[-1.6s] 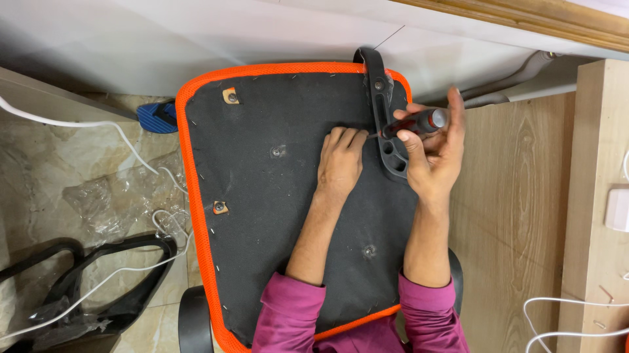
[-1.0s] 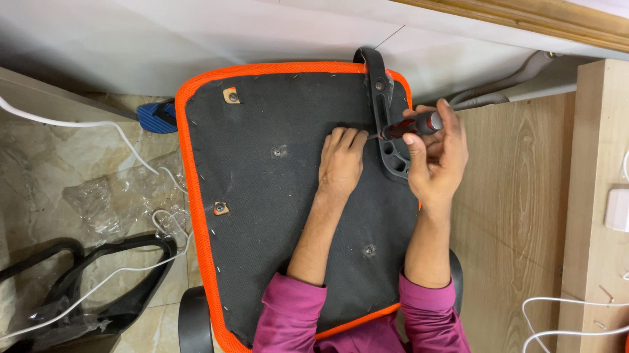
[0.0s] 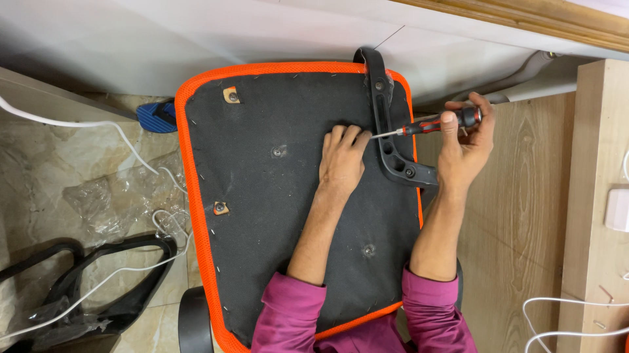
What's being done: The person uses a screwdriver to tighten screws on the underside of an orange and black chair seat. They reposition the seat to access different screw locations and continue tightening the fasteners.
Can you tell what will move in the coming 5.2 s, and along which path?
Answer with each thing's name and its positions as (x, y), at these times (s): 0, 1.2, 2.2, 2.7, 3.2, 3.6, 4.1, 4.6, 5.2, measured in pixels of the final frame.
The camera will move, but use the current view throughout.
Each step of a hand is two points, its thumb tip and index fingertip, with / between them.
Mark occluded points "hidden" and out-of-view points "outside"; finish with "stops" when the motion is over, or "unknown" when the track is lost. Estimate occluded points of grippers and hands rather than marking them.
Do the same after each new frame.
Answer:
red and black screwdriver: (432, 124) (433, 134) (437, 127) (441, 130) (438, 135) stops
left hand: (359, 148)/(367, 132) (364, 144)/(365, 135) (378, 147)/(389, 130) (383, 144)/(387, 130) (372, 145)/(378, 132) stops
right hand: (446, 112)/(470, 95) (434, 135)/(469, 101) (450, 134)/(476, 102) (460, 133)/(481, 106) (467, 129)/(478, 100) (477, 128)/(483, 96) (455, 127)/(471, 105) stops

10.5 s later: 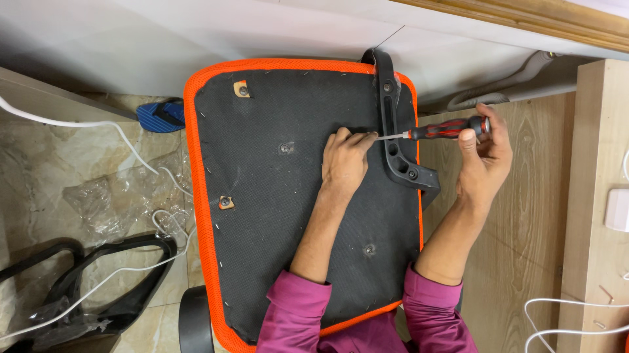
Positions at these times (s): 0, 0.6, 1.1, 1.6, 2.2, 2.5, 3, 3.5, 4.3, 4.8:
red and black screwdriver: (439, 130) (442, 133) (442, 139) (443, 138) (440, 144) (442, 139) (443, 145) (437, 152) (444, 139) (444, 140)
right hand: (460, 131)/(478, 110) (464, 136)/(482, 113) (460, 141)/(483, 122) (453, 139)/(476, 121) (456, 158)/(473, 134) (457, 133)/(473, 121) (455, 140)/(474, 119) (446, 158)/(468, 133) (452, 147)/(478, 127) (462, 138)/(476, 125)

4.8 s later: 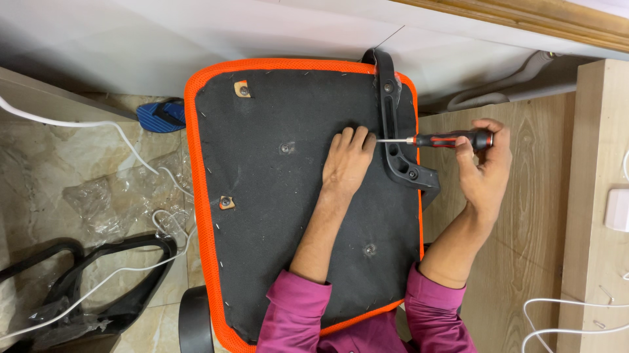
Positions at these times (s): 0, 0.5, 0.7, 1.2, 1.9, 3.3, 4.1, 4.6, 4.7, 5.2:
right hand: (461, 138)/(476, 125) (459, 132)/(473, 130) (447, 140)/(472, 124) (458, 139)/(474, 124) (454, 138)/(471, 129) (451, 142)/(472, 122) (458, 131)/(474, 114) (448, 133)/(472, 111) stops

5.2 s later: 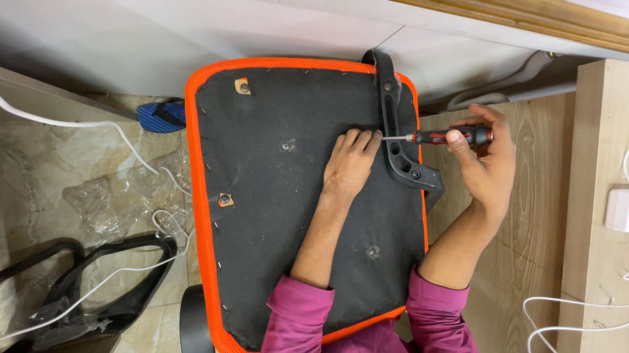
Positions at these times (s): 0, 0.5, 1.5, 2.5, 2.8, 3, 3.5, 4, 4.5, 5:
red and black screwdriver: (443, 136) (446, 136) (445, 141) (442, 142) stops
right hand: (448, 133)/(472, 109) (468, 124)/(480, 119) (460, 140)/(472, 132) (465, 134)/(467, 137) (449, 153)/(471, 130) (447, 154)/(469, 132) (468, 139)/(470, 140) (453, 147)/(466, 144) stops

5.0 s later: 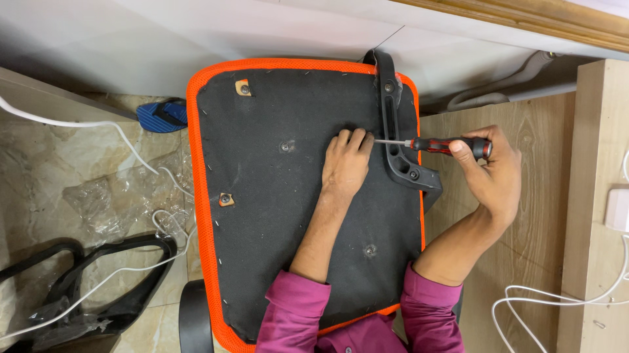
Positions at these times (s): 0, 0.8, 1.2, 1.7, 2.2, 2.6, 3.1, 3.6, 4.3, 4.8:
left hand: (363, 149)/(368, 135) (361, 153)/(369, 133) (361, 151)/(368, 134) (361, 153)/(369, 133) (363, 152)/(369, 135) (371, 143)/(370, 135) (365, 149)/(372, 131) (367, 150)/(376, 133) (371, 150)/(380, 133) (374, 151)/(383, 133)
right hand: (450, 144)/(468, 141) (449, 152)/(467, 145) (449, 150)/(466, 145) (448, 150)/(466, 145) (457, 138)/(473, 139) (448, 152)/(476, 134) (440, 137)/(474, 112) (436, 144)/(467, 117) (436, 148)/(471, 123) (437, 151)/(472, 130)

